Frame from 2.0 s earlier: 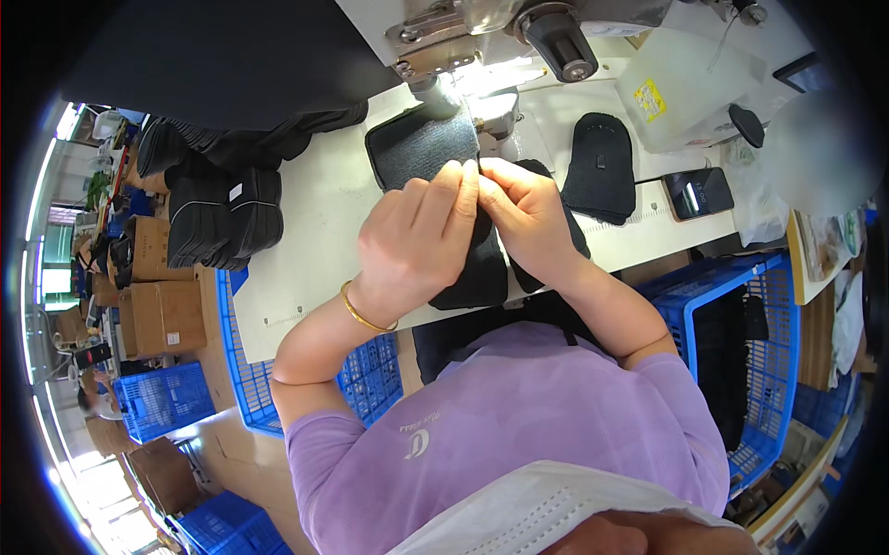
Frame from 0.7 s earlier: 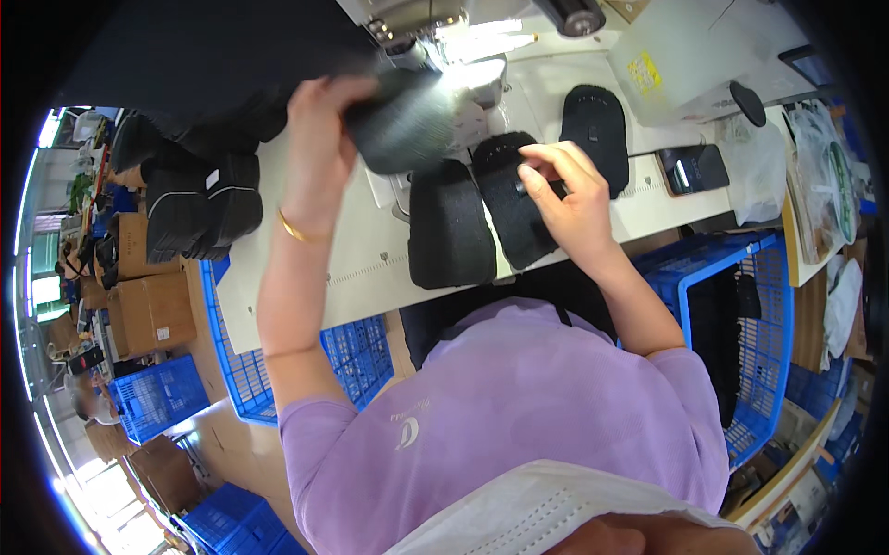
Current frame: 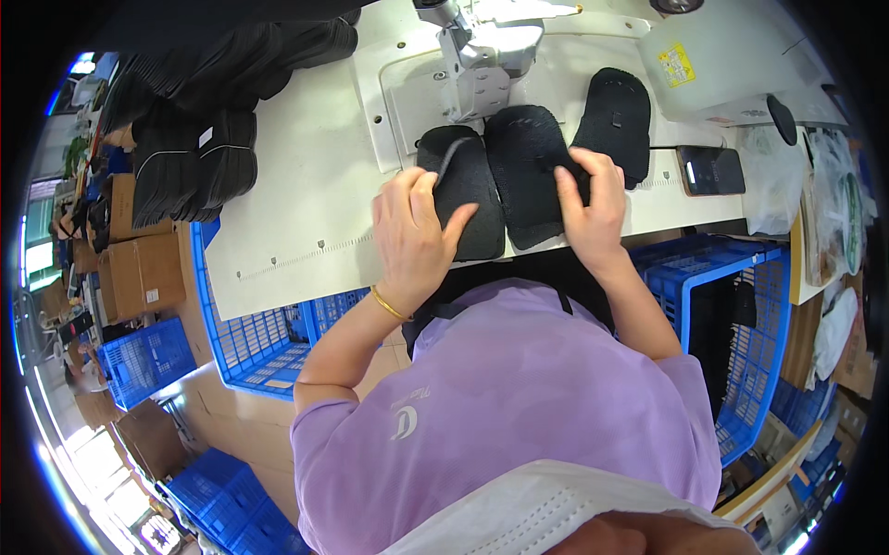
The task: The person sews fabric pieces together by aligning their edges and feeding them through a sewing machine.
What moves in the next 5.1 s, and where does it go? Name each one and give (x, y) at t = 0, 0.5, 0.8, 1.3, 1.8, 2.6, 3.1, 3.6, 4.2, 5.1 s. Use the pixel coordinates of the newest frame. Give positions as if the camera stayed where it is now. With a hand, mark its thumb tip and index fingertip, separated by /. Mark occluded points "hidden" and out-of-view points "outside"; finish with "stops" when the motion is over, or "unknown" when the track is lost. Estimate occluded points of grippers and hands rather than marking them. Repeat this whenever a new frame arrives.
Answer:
black padded fabric piece: (463, 189) (425, 148) (417, 146) (422, 98) (425, 68) (437, 55) (398, 48) (386, 16) (392, 11) (402, 75)
black mesh fabric piece with loop: (531, 172) (475, 103) (467, 106) hidden hidden hidden hidden hidden hidden hidden
left hand: (459, 202)/(433, 167) (423, 133)/(412, 107) (398, 130)/(387, 107) (421, 56)/(401, 33) (410, 17)/(400, 3) (436, 105)/(455, 75) (430, 108)/(452, 61) (431, 81)/(454, 38) (401, 60)/(428, 24) (447, 118)/(482, 73)
right hand: (559, 173)/(578, 144) (522, 173)/(509, 158) (511, 185)/(513, 175) (499, 133)/(478, 134) (491, 84)/(473, 90) (452, 145)/(430, 89) (432, 138)/(412, 75) (431, 114)/(417, 47) (437, 111)/(422, 53) (483, 123)/(455, 82)

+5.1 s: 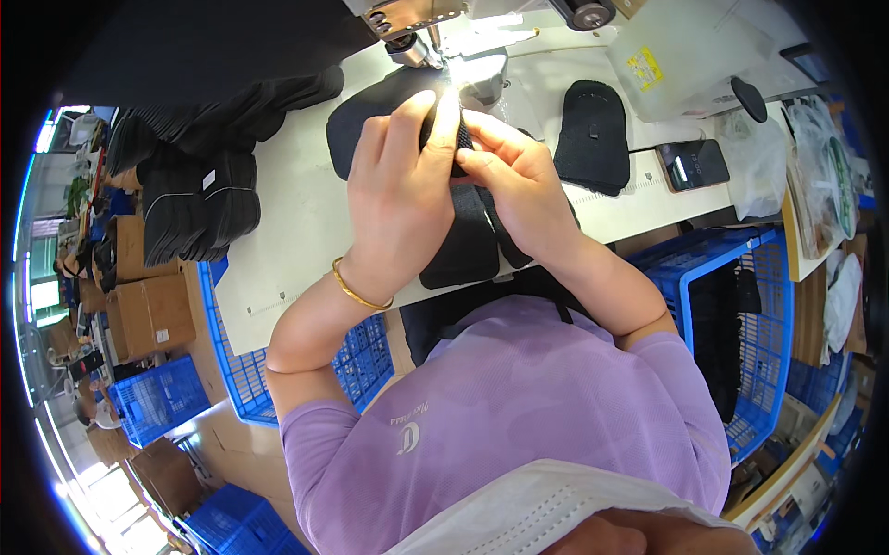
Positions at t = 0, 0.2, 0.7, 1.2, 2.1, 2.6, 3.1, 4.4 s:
black padded fabric piece: (382, 114) (400, 120) (403, 128) (385, 110) (321, 101) (367, 70) (400, 102) (393, 90)
left hand: (427, 149)/(452, 104) (417, 181)/(437, 142) (432, 192)/(451, 169) (416, 156)/(430, 133) (409, 111)/(417, 81) (402, 106)/(416, 75) (409, 170)/(432, 126) (445, 163)/(456, 120)
right hand: (458, 151)/(430, 115) (471, 158)/(444, 155) (465, 168)/(471, 192) (463, 140)/(453, 171) (462, 120)/(445, 139) (452, 144)/(441, 162) (433, 174)/(409, 162) (455, 128)/(425, 130)

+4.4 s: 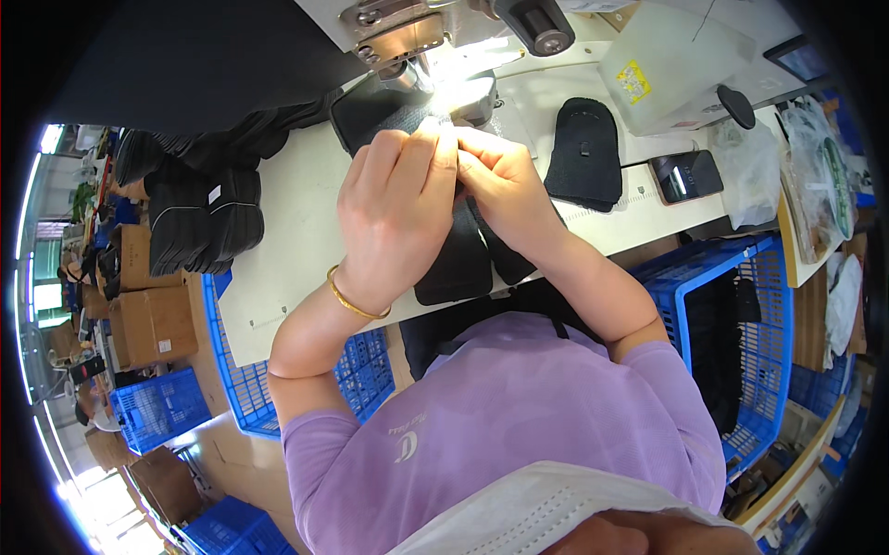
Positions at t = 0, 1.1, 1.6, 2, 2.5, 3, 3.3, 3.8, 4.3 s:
black padded fabric piece: (389, 114) (404, 131) hidden hidden hidden hidden hidden hidden hidden
black padded fabric piece: (457, 258) (457, 258) (457, 258) (410, 282) (425, 261) (374, 238) (383, 219) (388, 202) (378, 153)
black mesh fabric piece with loop: (508, 253) (508, 253) (508, 253) (469, 250) (457, 207) (480, 179) (401, 164) (400, 159) hidden
left hand: (439, 184)/(447, 143) (331, 120)/(339, 100) (429, 157)/(383, 132) (464, 241)/(424, 218) (461, 242)/(445, 215) (384, 218)/(387, 199) (398, 209)/(388, 190) (376, 203)/(370, 183) (386, 136)/(368, 119)
right hand: (448, 149)/(420, 152) (497, 173)/(491, 153) (534, 226)/(556, 181) (523, 209)/(537, 162) (520, 200)/(522, 167) (557, 154)/(553, 130) (487, 214)/(475, 213) (485, 235)/(491, 227) (477, 191)/(465, 191)

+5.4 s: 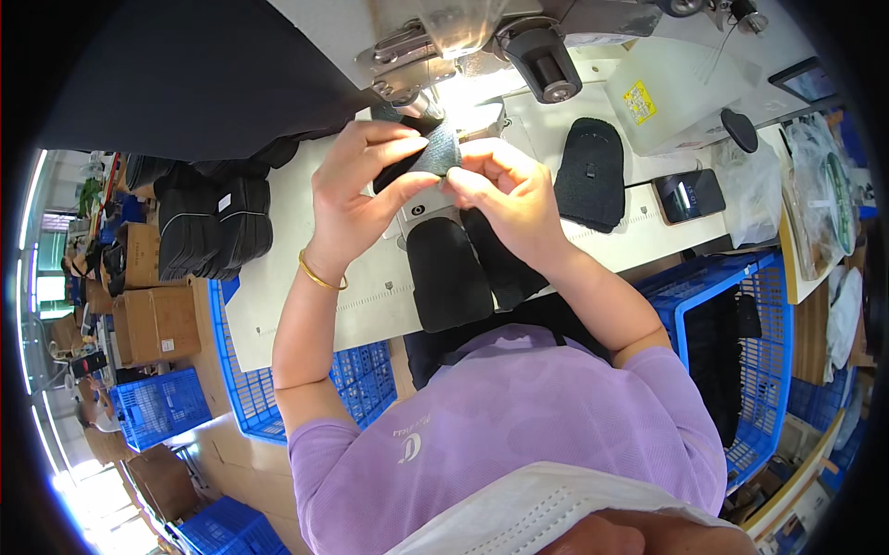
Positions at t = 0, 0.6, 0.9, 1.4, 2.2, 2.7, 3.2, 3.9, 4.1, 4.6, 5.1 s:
black padded fabric piece: (417, 146) (405, 137) (400, 128) (384, 117) (373, 111) (386, 152) (400, 162) (394, 153) (371, 145) (334, 143) (333, 141)
left hand: (433, 185)/(420, 138) (413, 194)/(430, 156) (414, 184)/(429, 146) (422, 164)/(426, 131) (407, 149)/(413, 118) (423, 204)/(440, 160) (425, 214)/(443, 199) (423, 200)/(439, 178) (423, 183)/(436, 159) (414, 156)/(425, 127) (414, 154)/(423, 127)
right hand: (454, 180)/(448, 166) (429, 229)/(406, 175) (425, 214)/(405, 163) (426, 199)/(409, 135) (426, 188)/(409, 142) (446, 194)/(415, 170) (460, 204)/(455, 218) (468, 185)/(463, 202) (465, 158)/(451, 177) (464, 161)/(451, 174) (459, 170)/(447, 190)

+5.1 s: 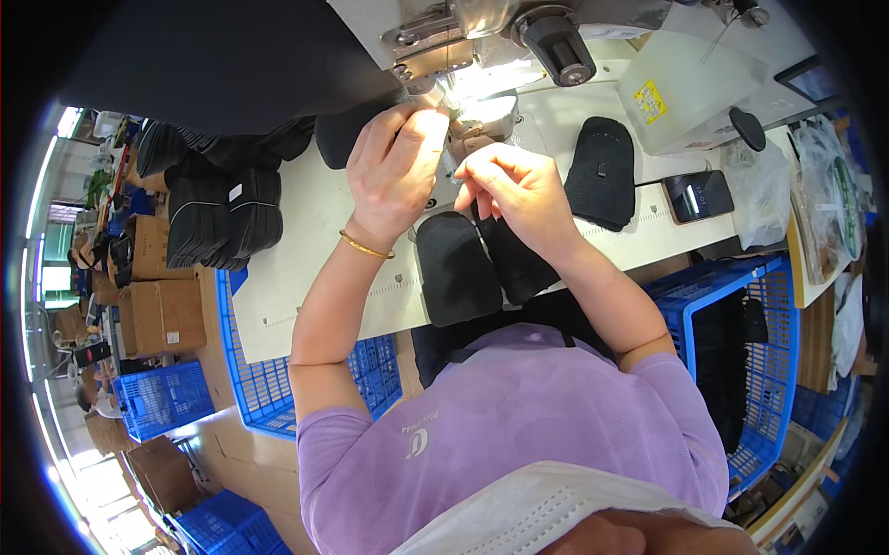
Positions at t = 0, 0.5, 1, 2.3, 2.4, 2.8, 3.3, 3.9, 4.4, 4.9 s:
black padded fabric piece: (347, 132) (346, 137) (400, 136) (405, 123) (405, 122) (431, 151) (446, 230) (454, 251) (412, 175) (383, 172)
left hand: (428, 146)/(438, 118) (434, 148)/(440, 120) (366, 163)/(388, 133) (451, 171)/(459, 130) (450, 168)/(459, 130) (456, 185)/(427, 138) (415, 250)/(396, 199) (427, 262)/(405, 217) (384, 95)/(379, 76) (390, 170)/(340, 153)
right hand: (473, 162)/(460, 181) (468, 174)/(456, 190) (471, 198)/(456, 206) (461, 161)/(442, 172) (460, 158)/(442, 170) (465, 161)/(445, 168) (473, 236)/(486, 185) (490, 232)/(489, 193) (532, 217)/(533, 189) (517, 236)/(547, 180)

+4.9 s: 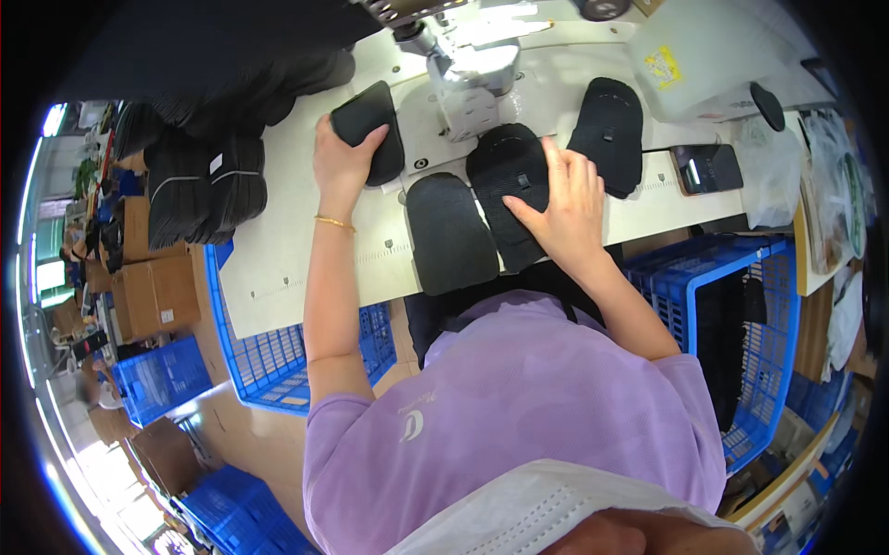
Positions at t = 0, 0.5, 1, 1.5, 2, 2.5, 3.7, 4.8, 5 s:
black padded fabric piece: (369, 132) (369, 96) (369, 47) (369, 47) (369, 47) hidden hidden hidden hidden
black padded fabric piece: (450, 233) (450, 233) (453, 219) (410, 187) (401, 181) (411, 117) (422, 88) (394, 79) (384, 73)
black mesh fabric piece with loop: (514, 191) (514, 191) (573, 144) (442, 138) (425, 136) hidden hidden hidden hidden
left hand: (378, 130)/(325, 116) (405, 185)/(360, 156) (450, 217)/(416, 183) (404, 172)/(395, 150) (388, 169)/(376, 146) (397, 69)/(387, 54) (420, 133)/(423, 92) (414, 130)/(427, 101) (420, 123)/(428, 92)
right hand: (515, 198)/(548, 140) (524, 190)/(542, 141) (599, 161)/(623, 133) (498, 195)/(488, 193) (491, 209)/(498, 207) (478, 137)/(466, 143) (454, 141)/(429, 109) (438, 124)/(411, 107) (437, 115)/(410, 100)

